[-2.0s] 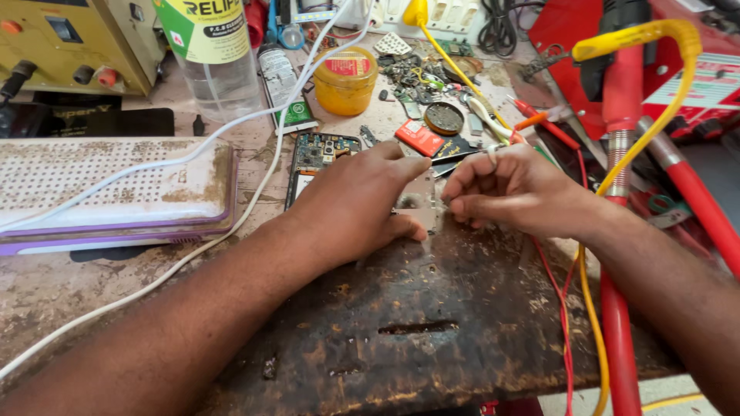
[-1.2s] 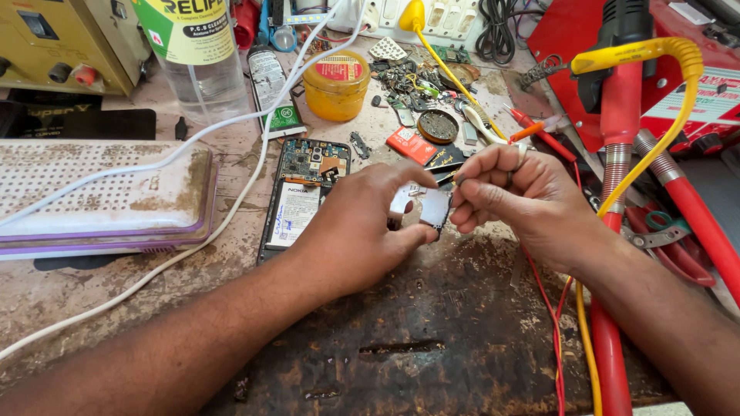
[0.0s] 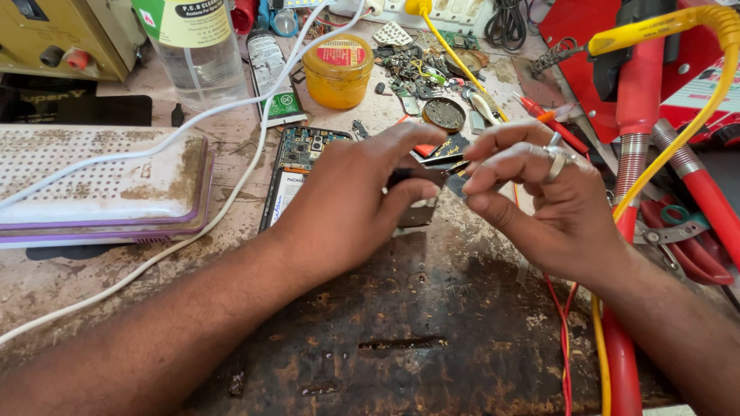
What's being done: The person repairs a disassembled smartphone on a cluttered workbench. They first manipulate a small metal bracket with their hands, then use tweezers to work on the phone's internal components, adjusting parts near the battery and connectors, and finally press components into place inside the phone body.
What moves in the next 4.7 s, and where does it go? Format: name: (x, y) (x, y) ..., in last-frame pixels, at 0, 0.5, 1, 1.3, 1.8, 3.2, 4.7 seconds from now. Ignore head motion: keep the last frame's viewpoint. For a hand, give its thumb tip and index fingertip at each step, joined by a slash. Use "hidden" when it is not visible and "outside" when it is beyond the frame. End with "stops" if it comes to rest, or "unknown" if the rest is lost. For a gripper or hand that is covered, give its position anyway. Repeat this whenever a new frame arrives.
small metal bracket plate: (419, 199) (423, 196) (427, 194) (431, 195) (433, 196) stops
left hand: (429, 190)/(436, 140) (416, 187)/(415, 162) (411, 198)/(428, 156) (420, 195)/(430, 161) (423, 190)/(451, 156) (426, 186)/(435, 173) (426, 185)/(434, 172)
right hand: (477, 204)/(474, 190) (460, 199)/(461, 192) (441, 222)/(435, 211) (442, 222)/(438, 209) (442, 220)/(442, 206) (448, 218)/(443, 209) (447, 219)/(448, 214)

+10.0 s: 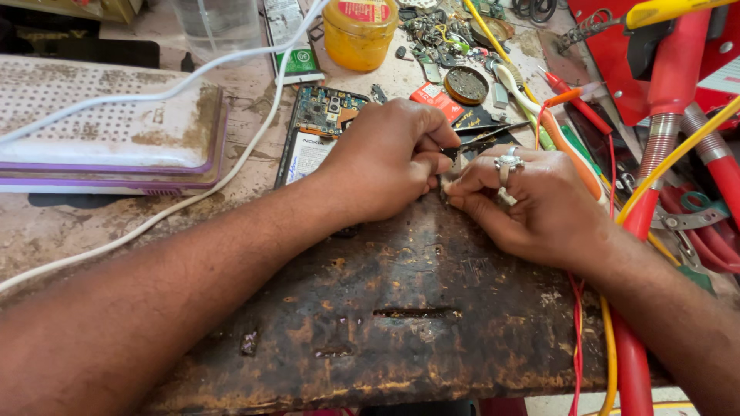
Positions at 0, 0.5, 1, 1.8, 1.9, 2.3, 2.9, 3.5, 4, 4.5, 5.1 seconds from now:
small metal bracket plate: (450, 172) (450, 172) (449, 172) (450, 171) (451, 170) (450, 171) (451, 170) (449, 171) (455, 166) (474, 142) (481, 151)
left hand: (436, 161)/(447, 147) (437, 163)/(446, 148) (437, 161)/(447, 149) (438, 162)/(446, 149) (439, 162)/(448, 148) (438, 161)/(446, 147) (436, 163)/(445, 149) (436, 162)/(447, 148) (435, 155)/(448, 138) (440, 133)/(452, 119) (466, 167)/(461, 114)
right hand: (456, 202)/(462, 196) (456, 207)/(458, 201) (454, 205)/(458, 200) (460, 200)/(461, 193) (457, 204)/(460, 198) (457, 203)/(459, 197) (455, 202)/(460, 198) (455, 204)/(458, 201) (485, 169)/(484, 155) (520, 130)/(507, 117) (514, 141)/(503, 155)

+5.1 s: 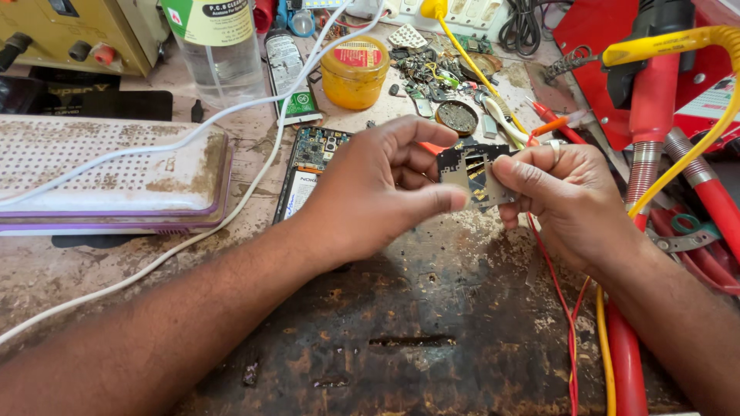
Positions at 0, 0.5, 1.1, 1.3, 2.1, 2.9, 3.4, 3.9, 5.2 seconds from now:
small metal bracket plate: (475, 177) (455, 193) (512, 189) stops
opened smartphone: (304, 183) (304, 183) (304, 183) (354, 196) (378, 233) (387, 235) (399, 246) (408, 264) (415, 270)
metal tweezers: (475, 170) (475, 170) (475, 170) (475, 170) (451, 185) (509, 135) (553, 336) (554, 341) (526, 354)
left hand: (460, 194)/(454, 144) (385, 101)/(409, 91) (395, 183)/(310, 121) (394, 235)/(312, 123) (380, 288)/(356, 212) (395, 292)/(387, 196) (423, 322)/(410, 224) (432, 332)/(420, 235) (425, 334)/(437, 250)
right hand: (507, 167)/(498, 180) (489, 187)/(487, 205) (483, 190)/(473, 175) (476, 212)/(470, 199) (463, 195)/(450, 173) (522, 197)/(528, 149) (524, 323)/(532, 284) (509, 343)/(519, 324) (474, 337)/(498, 343)

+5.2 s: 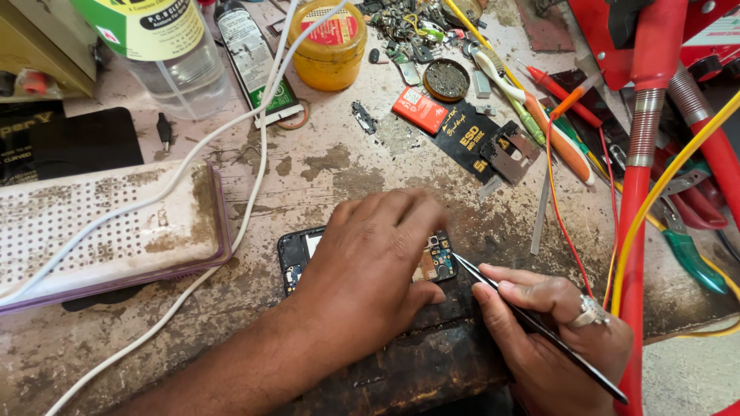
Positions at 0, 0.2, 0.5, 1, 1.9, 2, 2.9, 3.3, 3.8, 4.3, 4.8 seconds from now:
opened smartphone: (425, 259) (422, 256) (420, 255) (418, 254) (416, 250) (417, 249) (418, 247) (418, 246) (414, 246) (413, 247) (392, 220)
metal tweezers: (538, 327) (520, 336) (505, 334) (502, 309) (516, 269) (512, 271) (521, 254) (527, 247) (542, 221) (544, 178) (561, 215)
left hand: (436, 296)/(439, 220) (437, 299)/(428, 214) (439, 292)/(423, 212) (439, 293)/(421, 211) (442, 295)/(421, 186) (443, 296)/(421, 183) (442, 293)/(420, 185) (442, 292)/(420, 189) (436, 309)/(416, 165) (426, 303)/(423, 169) (424, 299)/(352, 147)
right hand: (480, 290)/(503, 294) (470, 292)/(489, 295) (460, 289)/(481, 286) (459, 272)/(480, 268) (471, 243)/(492, 247) (466, 243)/(485, 245) (472, 231)/(488, 233) (464, 228)/(486, 227) (482, 214)/(499, 187) (473, 193)/(493, 174) (500, 223)/(516, 204)

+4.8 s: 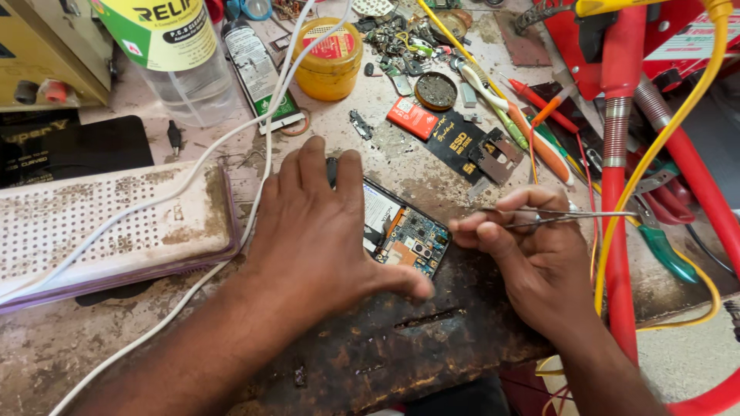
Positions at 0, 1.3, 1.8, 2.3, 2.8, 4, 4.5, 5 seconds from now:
opened smartphone: (387, 223) (400, 216) stops
metal tweezers: (546, 216) (544, 234) (541, 245) (540, 230) (537, 245) (547, 260) (554, 253) (536, 252)
left hand: (420, 299)/(348, 155) (426, 293)/(391, 145) (426, 292)/(391, 149) (423, 291)/(391, 153) (421, 290)/(391, 153) stops
right hand: (490, 225)/(504, 207) (486, 255)/(494, 238) (478, 262)/(494, 248) (479, 254)/(493, 237) (471, 265)/(486, 247) (478, 266)/(513, 246) (485, 262)/(519, 240) (475, 257)/(507, 239)

